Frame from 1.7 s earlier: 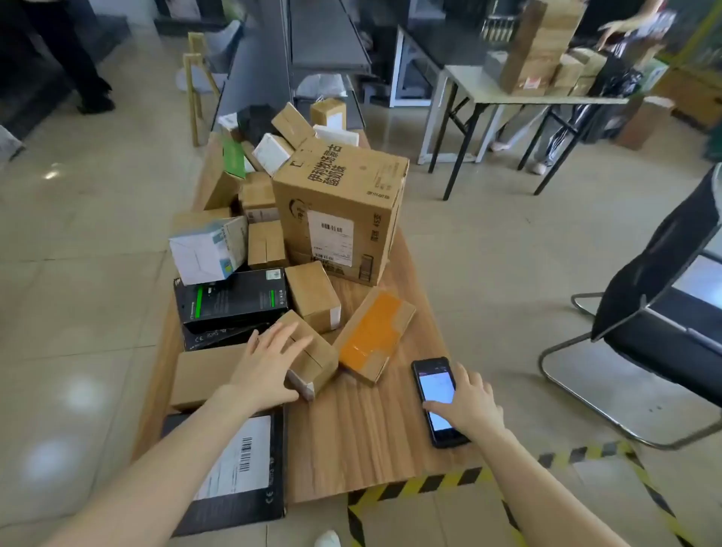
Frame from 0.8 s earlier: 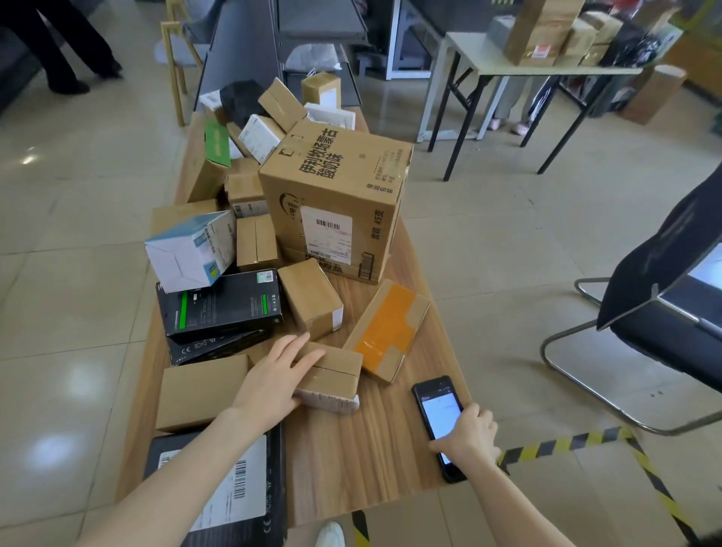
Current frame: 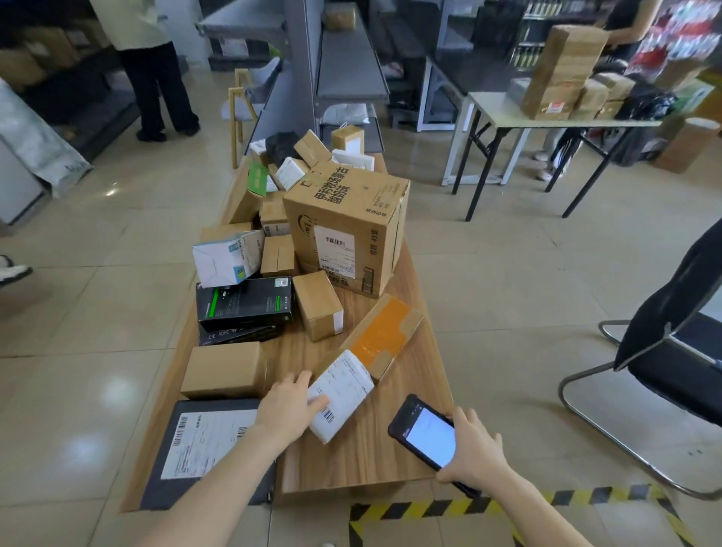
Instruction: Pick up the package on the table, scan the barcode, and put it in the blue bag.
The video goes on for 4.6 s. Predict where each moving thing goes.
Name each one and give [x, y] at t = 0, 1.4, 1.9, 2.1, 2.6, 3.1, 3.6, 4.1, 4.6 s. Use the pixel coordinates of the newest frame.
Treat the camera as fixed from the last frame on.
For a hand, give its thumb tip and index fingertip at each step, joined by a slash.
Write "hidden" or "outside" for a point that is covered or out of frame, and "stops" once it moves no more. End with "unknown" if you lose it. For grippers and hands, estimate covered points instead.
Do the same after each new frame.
small cardboard box with white label: [340, 395] [333, 389] [331, 387] [321, 376] [277, 361] [264, 362] [185, 418] outside outside
black handheld barcode scanner: [434, 440] [412, 407] [410, 410] [410, 411] [392, 426] [391, 430] [357, 403] [112, 436] outside
left hand: [326, 393]/[310, 369] [307, 415]/[308, 354] [309, 418]/[307, 355] [305, 417]/[292, 355] [261, 403]/[243, 348] [251, 409]/[226, 356] [182, 480]/[132, 431] outside unknown
right hand: [427, 474]/[443, 415] [417, 437]/[417, 371] [413, 445]/[415, 378] [405, 442]/[421, 384] [382, 450]/[414, 404] [384, 450]/[410, 400] [348, 432]/[374, 378] [113, 482]/[132, 395] outside

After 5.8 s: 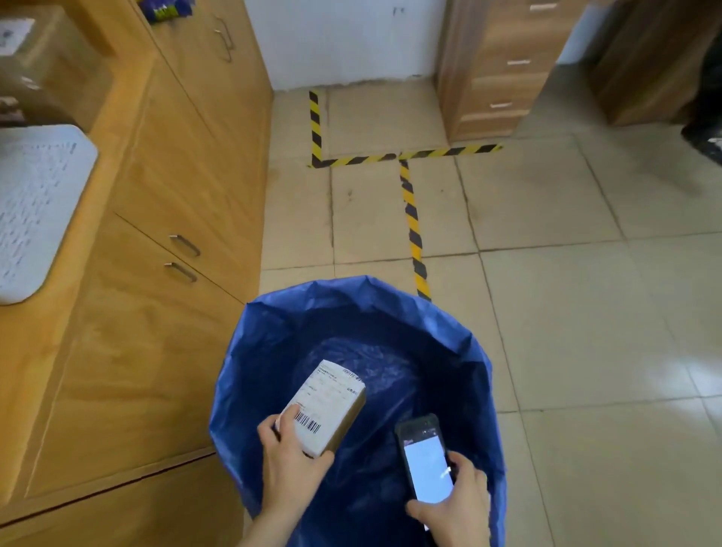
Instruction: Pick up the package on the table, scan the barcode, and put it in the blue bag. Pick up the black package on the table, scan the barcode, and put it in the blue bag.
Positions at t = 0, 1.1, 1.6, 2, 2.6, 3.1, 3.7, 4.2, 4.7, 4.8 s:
small cardboard box with white label: [323, 408] [344, 382] [365, 387] stops
black handheld barcode scanner: [428, 469] [385, 432] [390, 444] [434, 484] hidden hidden hidden hidden hidden hidden
left hand: [331, 458]/[297, 408] [357, 414]/[335, 391] [347, 416]/[340, 397] [358, 420]/[358, 405] outside unknown
right hand: [405, 505]/[444, 450] [372, 443]/[400, 424] [374, 459]/[408, 433] [419, 505]/[466, 464] unknown

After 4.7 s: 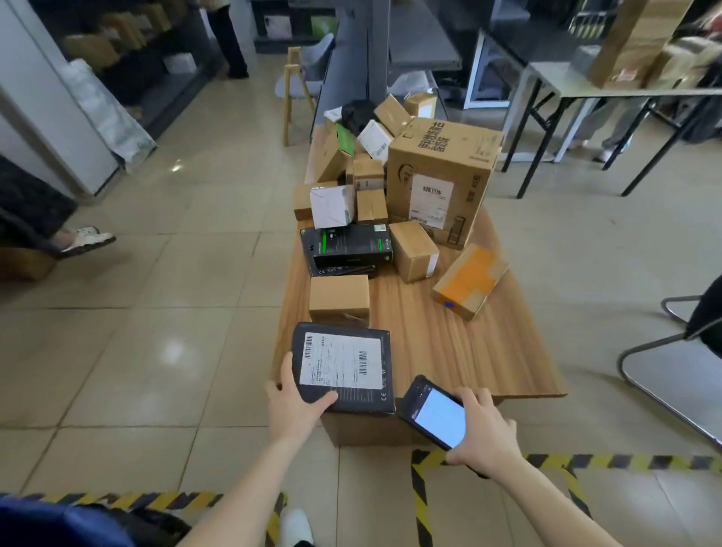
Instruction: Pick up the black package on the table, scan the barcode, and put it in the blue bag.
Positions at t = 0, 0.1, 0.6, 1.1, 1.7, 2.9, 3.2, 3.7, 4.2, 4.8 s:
black handheld barcode scanner: [441, 418] [439, 411] [435, 401] [433, 399] [396, 399] [83, 450] [31, 508] outside outside outside
black box with white shipping label: [343, 367] [339, 367] [340, 369] [334, 368] [305, 372] outside outside outside outside outside
left hand: [336, 392]/[287, 353] [332, 390]/[292, 345] [334, 396]/[304, 349] [325, 394]/[298, 348] [294, 396]/[269, 350] outside outside outside outside outside
right hand: [438, 456]/[453, 389] [441, 449]/[453, 382] [442, 434]/[447, 367] [442, 432]/[446, 366] [396, 432]/[408, 372] [96, 472]/[83, 424] [52, 525]/[27, 480] outside outside outside

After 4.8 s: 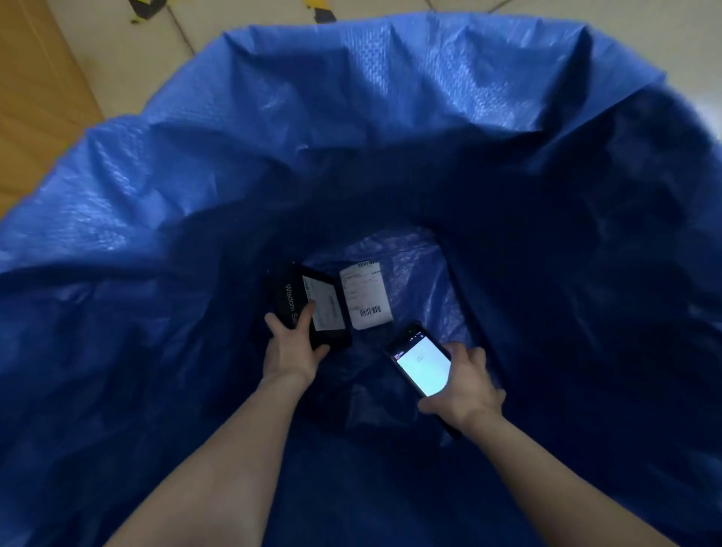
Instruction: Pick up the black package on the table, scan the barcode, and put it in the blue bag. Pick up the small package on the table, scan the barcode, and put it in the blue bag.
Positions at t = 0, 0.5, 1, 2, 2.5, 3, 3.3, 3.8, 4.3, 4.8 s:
black handheld barcode scanner: [425, 370] [433, 369] [649, 504] hidden hidden hidden hidden hidden hidden hidden
black box with white shipping label: [310, 306] [330, 303] stops
left hand: [322, 342]/[310, 299] [332, 360]/[317, 319] [390, 422]/[385, 396] unknown
right hand: [418, 407]/[444, 346] [425, 407]/[453, 344] outside/[685, 430] unknown

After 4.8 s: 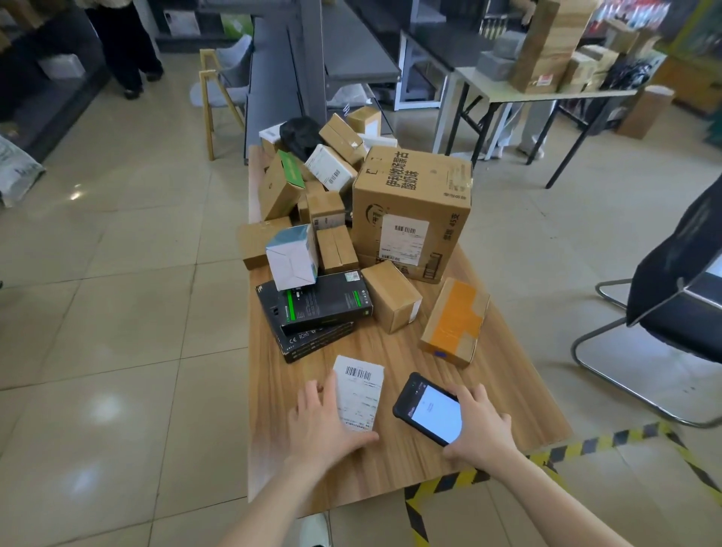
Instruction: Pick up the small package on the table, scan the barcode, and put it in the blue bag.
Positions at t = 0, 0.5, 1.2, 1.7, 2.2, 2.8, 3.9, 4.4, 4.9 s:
black handheld barcode scanner: [434, 414] [420, 408] [387, 398] [294, 412] outside outside outside outside outside
small brown cardboard box with label: [357, 394] [329, 393] [291, 380] [141, 465] outside hidden outside outside outside
left hand: [379, 433]/[331, 370] [312, 422]/[320, 361] [279, 391]/[297, 346] [178, 484]/[157, 438] outside outside outside outside outside
right hand: [433, 448]/[448, 385] [424, 441]/[429, 377] [395, 427]/[397, 360] [295, 452]/[303, 381] outside outside outside outside outside

